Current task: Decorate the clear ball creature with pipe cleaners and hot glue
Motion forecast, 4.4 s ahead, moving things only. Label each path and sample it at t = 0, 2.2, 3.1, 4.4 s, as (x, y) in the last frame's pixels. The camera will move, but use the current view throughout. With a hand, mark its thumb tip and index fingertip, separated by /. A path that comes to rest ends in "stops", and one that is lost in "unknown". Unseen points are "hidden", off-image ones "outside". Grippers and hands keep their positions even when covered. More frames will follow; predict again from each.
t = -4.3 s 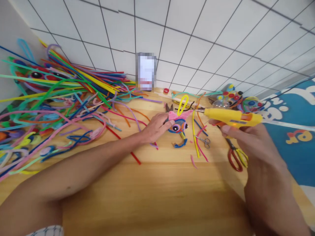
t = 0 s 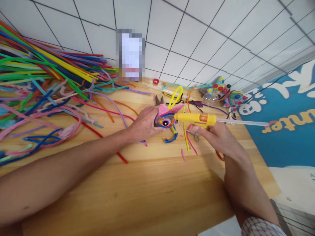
yellow hot glue gun: (198, 120) (240, 134) stops
short pink pipe cleaner piece: (183, 155) (183, 155) (199, 146) (169, 114)
right hand: (190, 127)/(191, 127) (238, 141)/(245, 142) (206, 149)/(198, 146) (180, 114)/(173, 115)

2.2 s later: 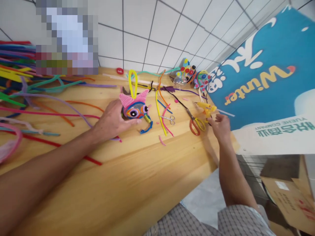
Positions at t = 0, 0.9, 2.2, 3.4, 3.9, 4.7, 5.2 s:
short pink pipe cleaner piece: (161, 140) (169, 129) (135, 104) stops
left hand: (140, 118)/(134, 107) (141, 118)/(137, 105) (141, 119)/(137, 105) (132, 106)/(137, 101) stops
right hand: (207, 116)/(213, 116) (175, 130)/(168, 129) (146, 102)/(139, 104) (145, 109)/(143, 104) (144, 112)/(139, 107) stops

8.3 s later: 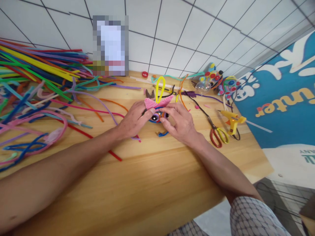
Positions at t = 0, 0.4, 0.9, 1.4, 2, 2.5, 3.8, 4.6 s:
right hand: (161, 119)/(157, 111) (160, 119)/(157, 111) (160, 119)/(156, 112) (162, 118)/(160, 106) (163, 116)/(160, 113) (162, 118)/(158, 112) (162, 116)/(159, 109) (160, 111)/(158, 106)

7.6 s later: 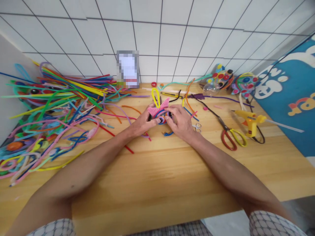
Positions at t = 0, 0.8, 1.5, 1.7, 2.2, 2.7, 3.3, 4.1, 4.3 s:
left hand: (162, 121)/(162, 109) (162, 122)/(163, 108) (163, 121)/(163, 108) (163, 123)/(162, 107) (109, 82)/(114, 83) (95, 91)/(100, 91) (98, 82)/(102, 83) (100, 79)/(103, 78) (100, 78)/(104, 74)
right hand: (167, 116)/(163, 110) (164, 119)/(160, 114) (163, 120)/(160, 113) (164, 119)/(163, 109) (170, 111)/(170, 103) (171, 111)/(169, 104) stops

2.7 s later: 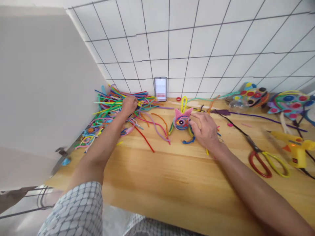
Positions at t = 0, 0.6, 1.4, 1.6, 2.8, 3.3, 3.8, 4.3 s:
long red pipe cleaner: hidden hidden (139, 92) (143, 92) (176, 132) (180, 138) (189, 124) (197, 122)
left hand: (135, 102)/(138, 102) (138, 96)/(140, 97) (139, 94)/(141, 93) (140, 94)/(143, 91) (173, 135)/(176, 137) (177, 137)/(176, 138) (166, 119)/(167, 120) (170, 126)/(169, 129)
right hand: (190, 121)/(190, 115) (192, 122)/(191, 116) (191, 123)/(189, 117) (191, 123)/(189, 117) (177, 136)/(174, 133) (182, 143)/(184, 141) (216, 134)/(213, 139) (207, 136)/(211, 123)

